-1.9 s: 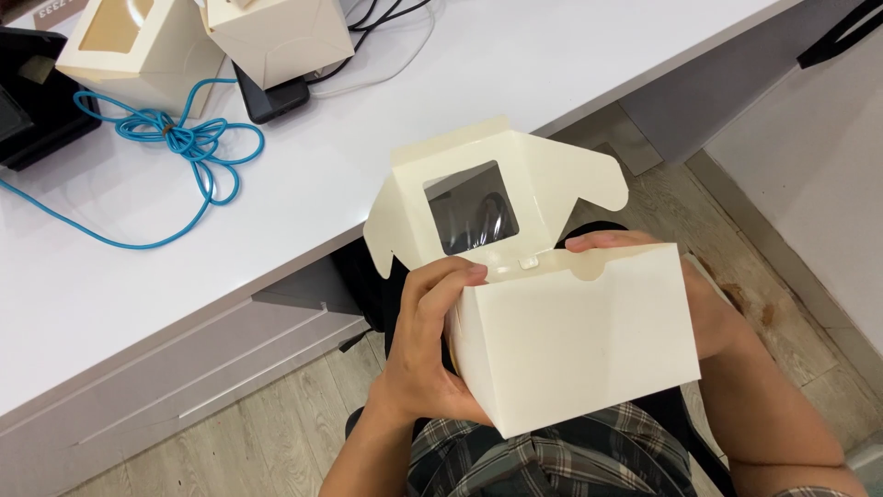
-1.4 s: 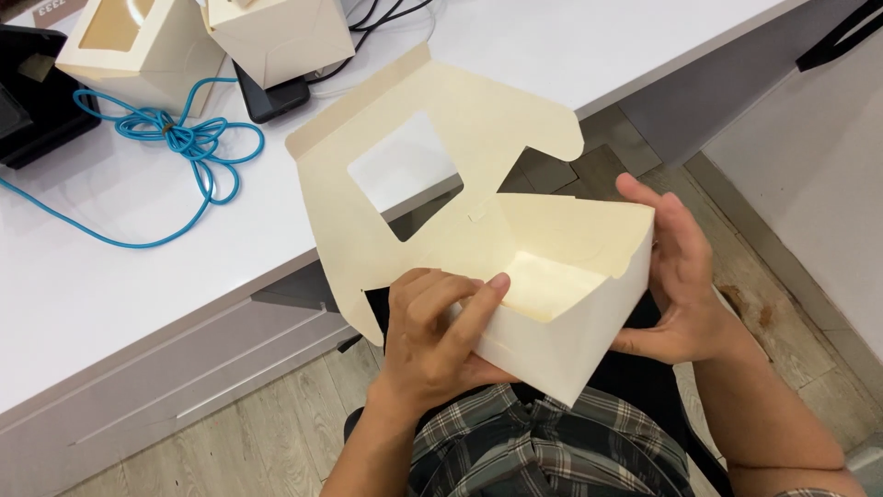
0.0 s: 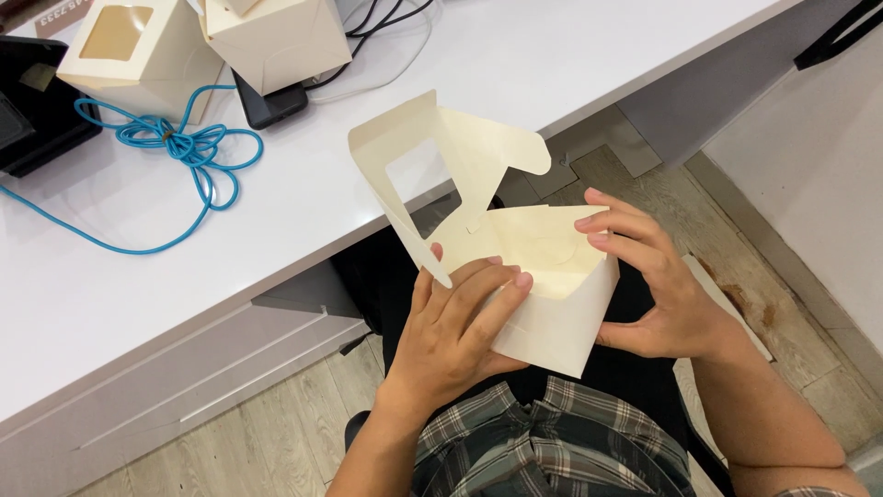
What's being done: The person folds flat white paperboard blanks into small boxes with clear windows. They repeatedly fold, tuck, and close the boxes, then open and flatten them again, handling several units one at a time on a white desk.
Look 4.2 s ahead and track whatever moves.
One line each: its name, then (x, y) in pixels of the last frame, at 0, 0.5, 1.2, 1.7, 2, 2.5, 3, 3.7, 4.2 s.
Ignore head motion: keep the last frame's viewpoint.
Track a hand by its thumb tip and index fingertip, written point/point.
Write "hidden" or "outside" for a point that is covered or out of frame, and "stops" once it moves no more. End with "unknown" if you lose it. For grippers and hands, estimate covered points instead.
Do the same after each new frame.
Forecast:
white paperboard box with clear window: (517, 248) (507, 250) (524, 250) (536, 250) (518, 225) (498, 224) (532, 278) (585, 346) (595, 300)
left hand: (548, 350)/(521, 279) (541, 353)/(534, 291) (553, 360)/(558, 298) (492, 323)/(455, 258) (469, 276)/(438, 214) (441, 265)/(437, 218) (452, 290)/(453, 254) (502, 306)/(497, 243) (503, 318)/(509, 314)
right hand: (573, 327)/(594, 249) (570, 322)/(581, 254) (559, 379)/(571, 283) (558, 363)/(598, 295) (548, 349)/(550, 344) (539, 404)/(547, 343) (646, 268)/(613, 249) (623, 296)/(602, 255) (633, 294)/(605, 291)

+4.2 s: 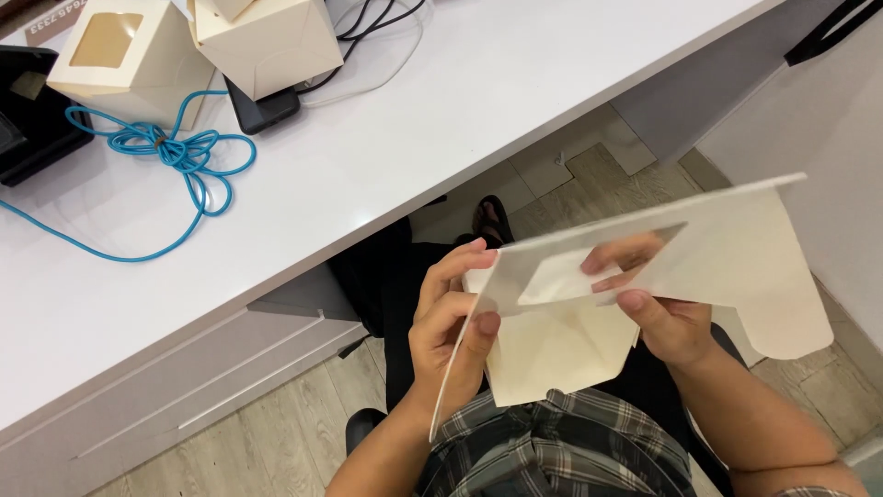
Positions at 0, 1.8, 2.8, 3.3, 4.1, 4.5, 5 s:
white paperboard box with clear window: (586, 297) (440, 254) (572, 273) (585, 258) (574, 222) (575, 233) (561, 222)
left hand: (495, 317)/(502, 313) (355, 348)/(270, 313) (513, 300)/(448, 248) (523, 288)/(467, 247) (510, 299)/(458, 246) (522, 326)/(430, 217) (521, 332)/(410, 216)
right hand: (624, 290)/(596, 289) (586, 188)/(564, 160) (544, 365)/(534, 309) (563, 380)/(569, 288) (591, 289)/(598, 242) (606, 294)/(605, 267) (616, 273)/(646, 211)

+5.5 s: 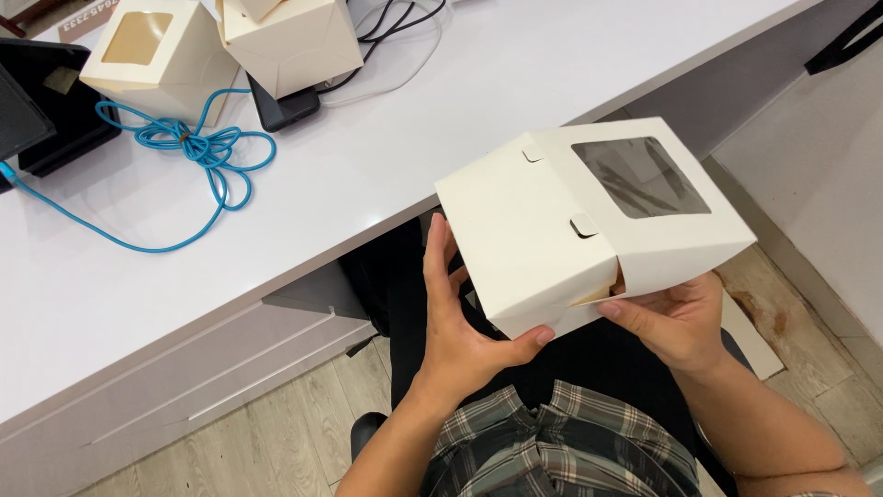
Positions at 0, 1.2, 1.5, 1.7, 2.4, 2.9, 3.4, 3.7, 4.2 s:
white paperboard box with clear window: (579, 228) (562, 238) (445, 216) (514, 230) (571, 280) (559, 283) (569, 275) (554, 305) (554, 302)
left hand: (546, 332)/(435, 218) (540, 347)/(429, 229) (401, 291)/(442, 236) (404, 258)/(487, 234) (465, 263)/(560, 286) (462, 262)/(557, 285) (454, 280)/(509, 243) (493, 353)/(421, 220) (504, 328)/(468, 265)
right hand: (607, 304)/(622, 269) (621, 320)/(636, 265) (666, 298)/(656, 282) (688, 247)/(718, 206) (623, 293)/(663, 208) (630, 313)/(652, 264) (650, 354)/(652, 214) (640, 322)/(612, 218) (624, 315)/(593, 229)

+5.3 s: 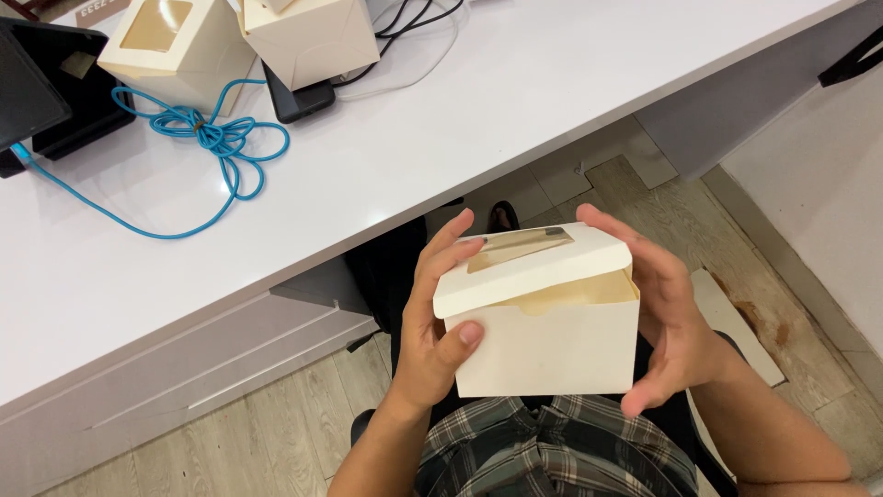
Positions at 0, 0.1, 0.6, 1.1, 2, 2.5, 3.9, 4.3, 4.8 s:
white paperboard box with clear window: (541, 311) (539, 315) (555, 314) (564, 318) (570, 324) (572, 317) (571, 289) (564, 290) (560, 294)
left hand: (475, 323)/(479, 248) (472, 322)/(481, 248) (474, 342)/(472, 234) (503, 343)/(502, 268) (508, 337)/(521, 283) (512, 336)/(503, 278) (539, 367)/(493, 312) (523, 366)/(484, 310) (516, 367)/(471, 301)
right hand: (632, 415)/(616, 237) (621, 413)/(625, 256) (622, 364)/(656, 279) (656, 342)/(601, 261) (650, 331)/(585, 285) (655, 343)/(599, 291) (673, 331)/(659, 245) (656, 321)/(657, 276) (661, 332)/(663, 296)

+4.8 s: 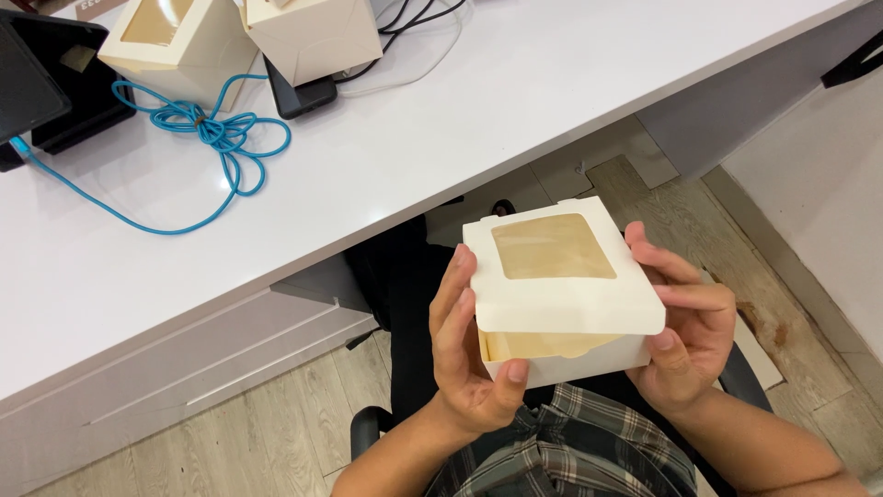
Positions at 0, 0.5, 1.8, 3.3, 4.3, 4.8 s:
white paperboard box with clear window: (560, 293) (556, 288) (586, 300) (539, 253) (510, 204) (509, 222)
left hand: (516, 365)/(472, 299) (509, 355)/(460, 289) (528, 388)/(522, 297) (510, 242)/(487, 207) (473, 219)/(466, 210) (475, 229)/(471, 217)
right hand: (661, 331)/(663, 295) (649, 325)/(647, 252) (686, 332)/(621, 243) (573, 237)/(572, 201) (522, 147)/(533, 152) (545, 151)/(553, 165)

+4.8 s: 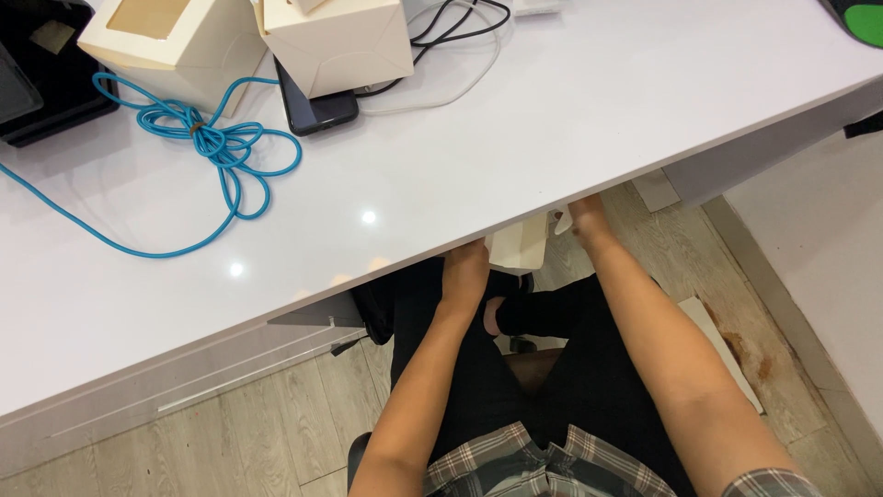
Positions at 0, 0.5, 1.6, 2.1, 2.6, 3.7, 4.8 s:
white paperboard box with clear window: (521, 243) (517, 239) (504, 248) (504, 247) (511, 249) (524, 242) (504, 254)
left hand: (486, 249)/(482, 235) (479, 249)/(481, 234) (470, 258)/(465, 228) (492, 251)/(477, 247) (475, 259)/(476, 243) (479, 261)/(483, 248) (473, 253)/(468, 260)
right hand: (567, 173)/(570, 185) (546, 206)/(560, 201) (506, 232)/(539, 205) (518, 226)/(541, 206) (537, 217)/(558, 204) (562, 211)/(560, 208) (548, 231)/(549, 228)

